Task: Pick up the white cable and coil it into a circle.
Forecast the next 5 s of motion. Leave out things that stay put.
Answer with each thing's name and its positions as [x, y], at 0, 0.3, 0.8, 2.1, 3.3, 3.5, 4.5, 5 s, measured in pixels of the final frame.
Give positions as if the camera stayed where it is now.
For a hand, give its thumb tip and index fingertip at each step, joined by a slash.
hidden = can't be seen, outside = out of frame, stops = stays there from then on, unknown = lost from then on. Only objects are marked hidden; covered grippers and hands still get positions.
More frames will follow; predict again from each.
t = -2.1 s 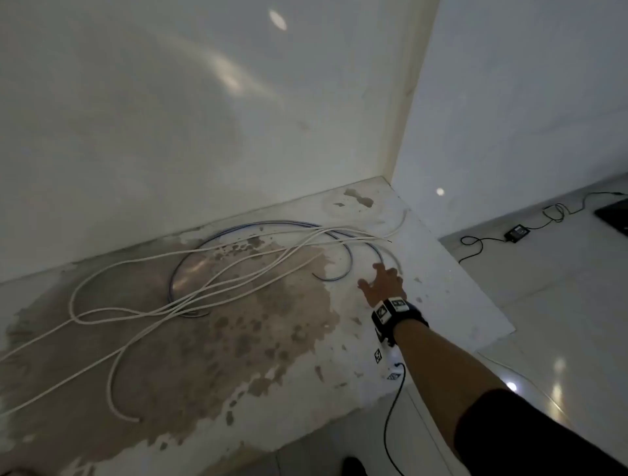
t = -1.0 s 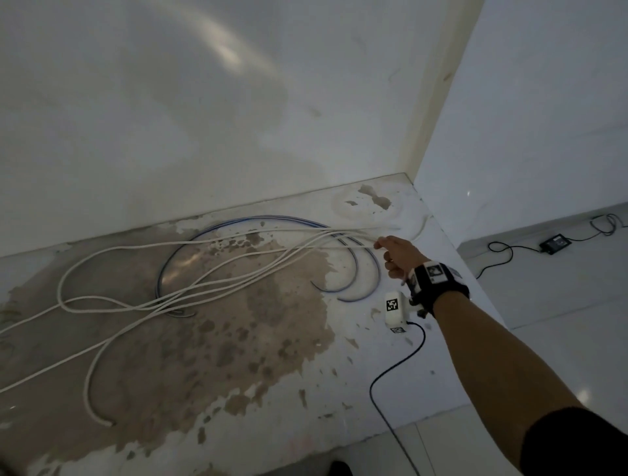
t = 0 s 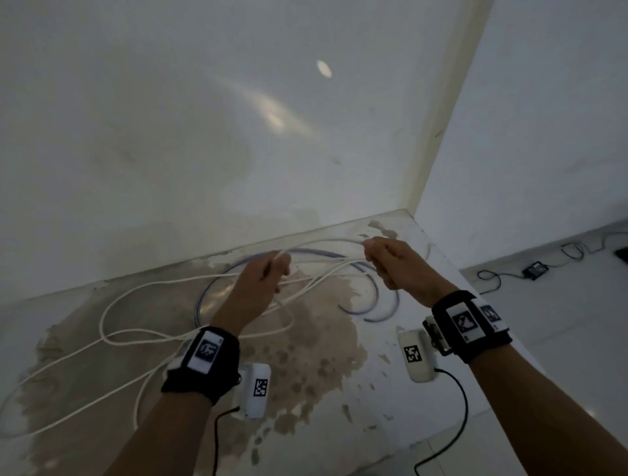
short white cable: [291, 319] [300, 313] [299, 281] [282, 263] [305, 271] [272, 265] [308, 279] [301, 279]
left hand: [291, 257]/[288, 279] [289, 221]/[296, 243] [266, 208]/[285, 215] [267, 227]/[287, 228] [285, 238]/[296, 254] [246, 226]/[256, 246] [278, 264]/[298, 273] [282, 264]/[283, 280]
right hand: [365, 242]/[374, 266] [354, 209]/[354, 230] [306, 275]/[316, 301] [299, 262]/[282, 237] [323, 254]/[324, 271] [340, 267]/[352, 288] [314, 265]/[306, 256] [300, 313]/[308, 323]

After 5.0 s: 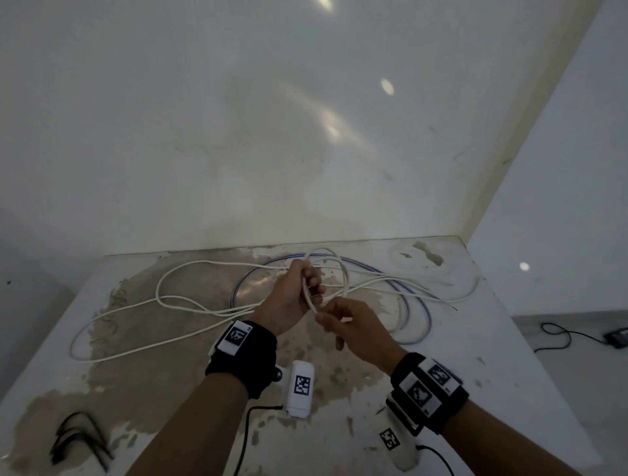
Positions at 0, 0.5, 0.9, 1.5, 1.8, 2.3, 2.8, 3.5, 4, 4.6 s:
short white cable: [325, 280] [315, 312] [339, 313] [337, 313] [338, 317] [342, 331] [319, 341] [287, 329] [257, 354] [178, 407]
left hand: [311, 262]/[308, 277] [306, 278]/[317, 300] [326, 283]/[323, 295] [322, 282]/[319, 295] [330, 282]/[330, 296] [339, 290]/[337, 311] [297, 305]/[312, 322] [259, 311]/[277, 311] [242, 308]/[243, 324] [165, 371]/[173, 393]
right hand: [317, 311]/[323, 322] [380, 310]/[403, 324] [356, 269]/[359, 279] [374, 281]/[360, 262] [351, 278]/[331, 267] [342, 304]/[329, 281] [321, 311]/[308, 300] [297, 301]/[282, 292] [257, 323]/[245, 313] [208, 348]/[204, 350]

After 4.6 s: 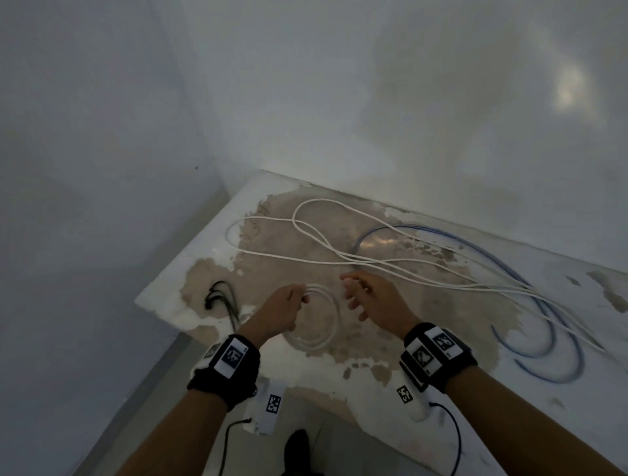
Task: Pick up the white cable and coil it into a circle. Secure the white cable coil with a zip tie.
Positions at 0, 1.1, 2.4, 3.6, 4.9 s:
short white cable: [312, 317] [184, 376] [419, 273] [435, 291] [439, 294]
black zip tie: hidden [239, 277] [483, 270] [453, 270] [462, 270]
left hand: [310, 283]/[312, 304] [175, 341]/[181, 362] [403, 236]/[420, 253] [446, 259]/[437, 268] [458, 255]/[452, 258]
right hand: [349, 281]/[344, 281] [244, 285]/[250, 290] [474, 258]/[455, 264] [454, 275]/[462, 281] [479, 269]/[481, 261]

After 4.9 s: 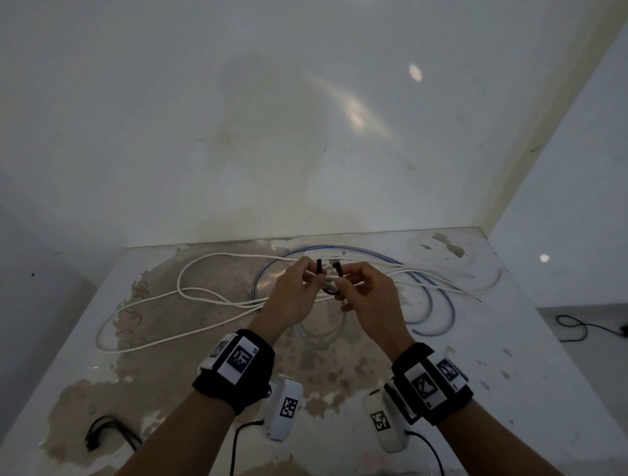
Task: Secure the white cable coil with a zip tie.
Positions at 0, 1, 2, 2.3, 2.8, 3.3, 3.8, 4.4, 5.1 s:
short white cable: [320, 314] [323, 319] [338, 320] [342, 324] [349, 333] [358, 332] [356, 320] [352, 307] [356, 321]
black zip tie: [330, 285] [340, 275] [352, 290] [353, 295] [362, 299] [364, 281] [350, 266] [330, 257] [352, 263]
left hand: [322, 272]/[320, 277] [327, 275]/[330, 279] [342, 282]/[346, 281] [347, 282]/[350, 283] [360, 278]/[367, 279] [356, 280]/[357, 298] [343, 274]/[354, 284] [328, 268]/[342, 275] [346, 271]/[359, 280]
right hand: [340, 279]/[339, 271] [350, 279]/[350, 262] [361, 277]/[365, 280] [358, 281]/[360, 282] [366, 279]/[367, 283] [378, 261]/[378, 267] [386, 270]/[381, 274] [405, 292]/[391, 280] [378, 290]/[360, 272]

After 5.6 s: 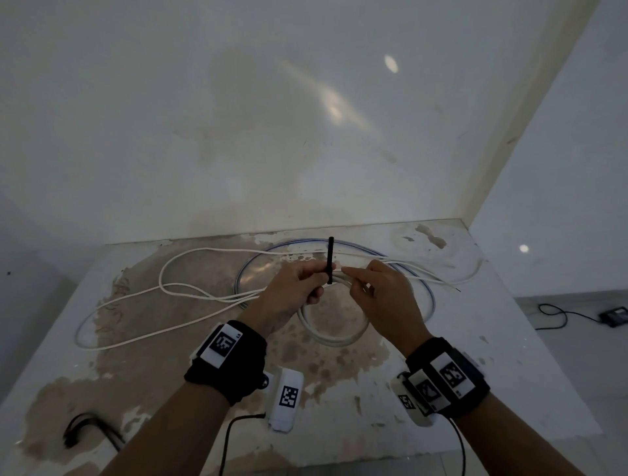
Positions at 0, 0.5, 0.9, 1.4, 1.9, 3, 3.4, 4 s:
black zip tie: [331, 261] [333, 259] [339, 267] [339, 263] [332, 269] [335, 274] [338, 275] [345, 265]
left hand: [324, 276]/[336, 265] [328, 271]/[333, 266] [331, 269]/[338, 266] [328, 264]/[330, 266] [324, 262]/[325, 269] [319, 272]/[330, 278] [337, 273]/[330, 274] [339, 273]/[344, 277]
right hand: [354, 280]/[345, 267] [354, 276]/[347, 269] [349, 276]/[345, 272] [349, 279]/[346, 269] [347, 278]/[346, 269] [345, 280]/[337, 277] [344, 280]/[339, 275] [348, 267]/[344, 271]

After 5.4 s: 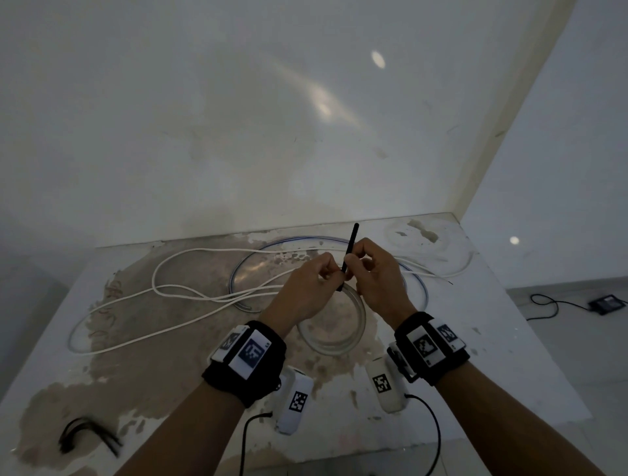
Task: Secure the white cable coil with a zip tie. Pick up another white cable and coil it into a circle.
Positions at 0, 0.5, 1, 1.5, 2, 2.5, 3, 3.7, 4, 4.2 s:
short white cable: [332, 319] [326, 298] [328, 301] [325, 294] [326, 311] [321, 320] [333, 318] [329, 344] stops
black zip tie: [348, 255] [349, 284] [333, 273] [324, 272] [323, 284] [329, 302] [324, 290] [324, 321] [328, 320] [329, 319]
left hand: [341, 271]/[337, 279] [325, 266]/[335, 262] [332, 257]/[325, 273] [319, 255]/[314, 278] [320, 270]/[317, 294] [316, 272]/[312, 298] [307, 294]/[321, 307] [315, 353]/[314, 337] [314, 347]/[310, 327] [314, 342]/[310, 325]
right hand: [349, 257]/[353, 266] [350, 259]/[344, 278] [336, 271]/[334, 276] [330, 271]/[331, 281] [329, 287]/[331, 298] [333, 295]/[335, 301] [351, 300]/[343, 306] [345, 330]/[342, 334] [342, 337]/[346, 323] [346, 335]/[345, 323]

